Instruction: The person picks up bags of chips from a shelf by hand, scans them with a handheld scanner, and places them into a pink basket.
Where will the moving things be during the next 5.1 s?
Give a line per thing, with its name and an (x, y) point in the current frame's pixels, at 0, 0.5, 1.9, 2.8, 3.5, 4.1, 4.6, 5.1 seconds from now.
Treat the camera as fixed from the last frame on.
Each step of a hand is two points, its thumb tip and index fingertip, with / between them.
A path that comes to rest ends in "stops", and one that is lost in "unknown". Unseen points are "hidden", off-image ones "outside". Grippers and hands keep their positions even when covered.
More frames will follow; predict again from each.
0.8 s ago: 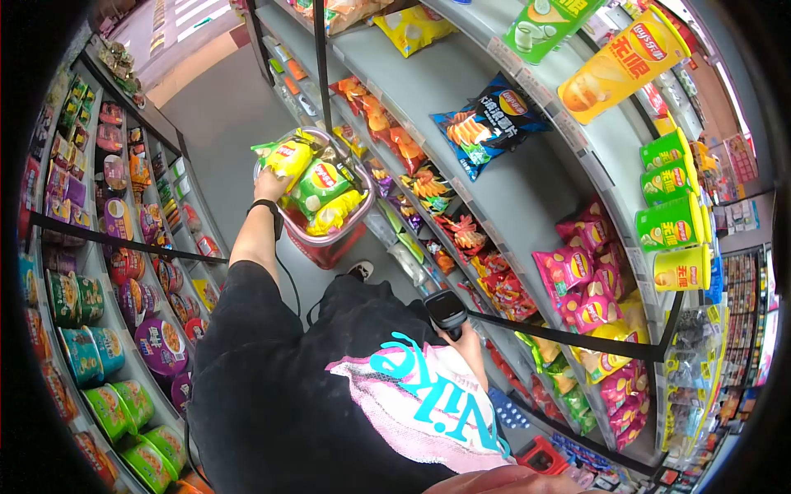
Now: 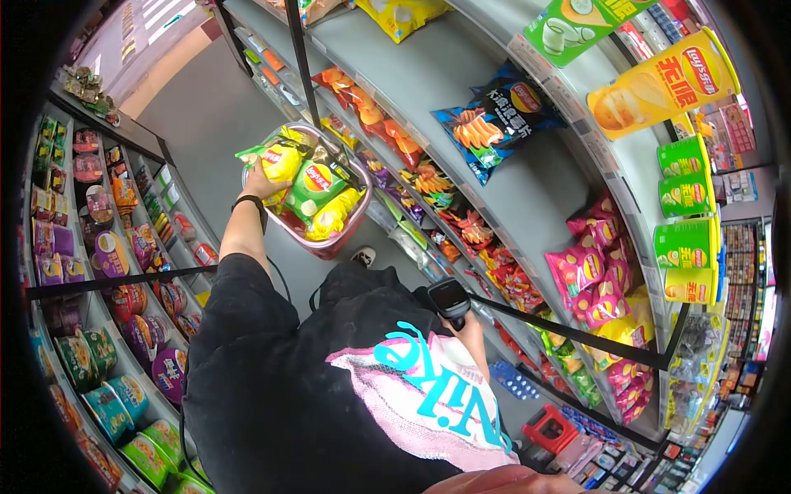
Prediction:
yellow Lay's chip bag: (279, 164) (275, 158) (382, 1) (375, 30) hidden hidden hidden hidden
yellow Lay's chip bag: (331, 215) (331, 215) (331, 215) (331, 215) (340, 206) (343, 202) (334, 176) (373, 79)
left hand: (289, 187)/(257, 156) (281, 179)/(254, 156) (381, 20)/outside (377, 39)/outside (344, 226)/(327, 199) (339, 220)/(327, 194) (313, 196)/(313, 180) (327, 82)/(340, 82)

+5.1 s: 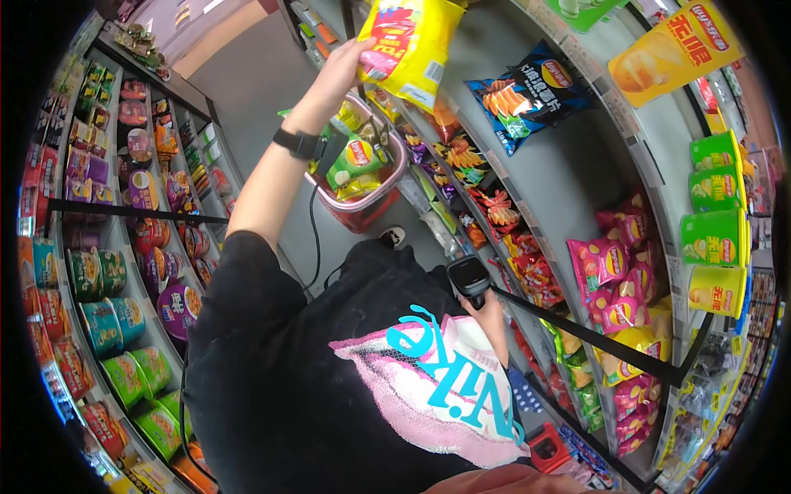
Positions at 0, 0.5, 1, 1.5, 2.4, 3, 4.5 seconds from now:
yellow Lay's chip bag: (410, 43) (471, 19) (481, 41) (480, 38) (467, 45) (464, 44) (461, 63)
black handheld barcode scanner: (468, 278) (471, 276) (470, 274) (470, 274) (470, 274) (468, 271) (454, 253)
left hand: (367, 41)/(380, 45) (471, 22)/outside (493, 35)/(477, 8) (482, 40)/(476, 2) (460, 65)/(466, 12) (444, 55)/(455, 10) (362, 130)/(355, 107)
right hand: (462, 298)/(476, 287) (462, 292)/(477, 285) (459, 292)/(474, 289) (459, 291)/(473, 288) (460, 292)/(473, 288) (455, 290)/(470, 286) (442, 271)/(457, 266)

